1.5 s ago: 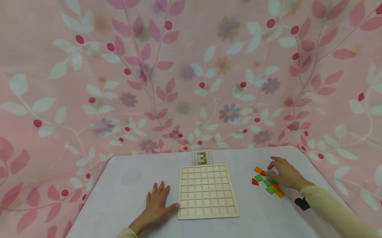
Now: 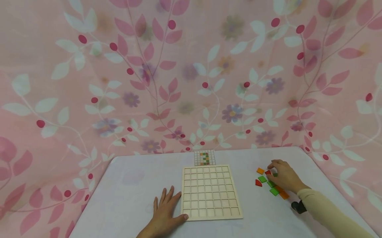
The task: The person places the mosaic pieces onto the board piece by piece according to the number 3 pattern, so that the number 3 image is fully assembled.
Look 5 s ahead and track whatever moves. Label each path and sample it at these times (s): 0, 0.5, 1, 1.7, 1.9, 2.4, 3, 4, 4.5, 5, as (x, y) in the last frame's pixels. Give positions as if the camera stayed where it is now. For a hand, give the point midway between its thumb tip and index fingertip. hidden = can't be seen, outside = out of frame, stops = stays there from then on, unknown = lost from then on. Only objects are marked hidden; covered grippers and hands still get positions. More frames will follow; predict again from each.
red quarter-circle tile: (268, 173) (268, 171) (269, 171) (263, 165) (257, 165) (246, 165) (233, 166) (217, 171) (214, 174) (213, 174)
right hand: (267, 174) (269, 175) (270, 175) (264, 169) (258, 169) (247, 167) (235, 168) (218, 173) (214, 175) (213, 176)

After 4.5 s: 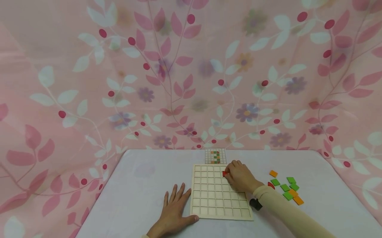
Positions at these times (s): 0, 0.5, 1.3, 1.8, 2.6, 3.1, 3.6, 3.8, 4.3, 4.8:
right hand: (226, 175) (224, 176) (223, 176) (223, 176) (227, 172) (244, 170) (263, 172) (269, 172) (275, 176) (275, 180)

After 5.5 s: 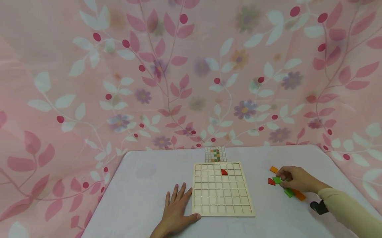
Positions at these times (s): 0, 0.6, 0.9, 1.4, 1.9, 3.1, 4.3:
green square tile: (277, 180) (276, 178) (276, 176) (268, 171) (256, 169) (224, 168) (217, 172)
right hand: (278, 183) (278, 182) (278, 179) (271, 174) (258, 170) (226, 168) (218, 173)

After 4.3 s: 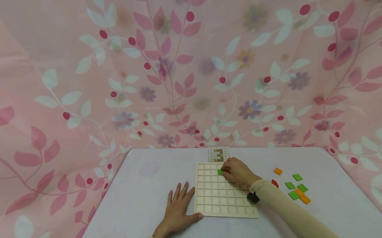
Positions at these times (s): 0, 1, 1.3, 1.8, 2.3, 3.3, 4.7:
right hand: (221, 173) (221, 173) (221, 173) (221, 174) (221, 172) (272, 172) (282, 177)

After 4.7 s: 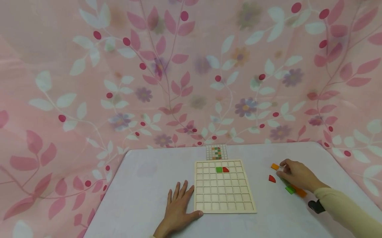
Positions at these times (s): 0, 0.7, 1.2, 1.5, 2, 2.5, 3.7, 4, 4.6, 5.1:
orange square tile: (275, 167) (274, 166) (272, 166) (265, 164) (250, 164) (233, 165) (215, 169) stops
right hand: (279, 173) (277, 172) (275, 170) (269, 167) (253, 167) (236, 168) (217, 170) stops

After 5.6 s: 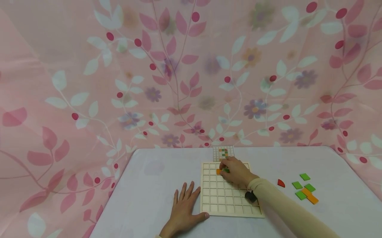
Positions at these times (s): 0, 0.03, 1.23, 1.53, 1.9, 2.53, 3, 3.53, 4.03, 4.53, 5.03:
right hand: (220, 172) (219, 172) (220, 173) (220, 171) (228, 171) (258, 173) (276, 177) (294, 186) (297, 188) (301, 188) (301, 187)

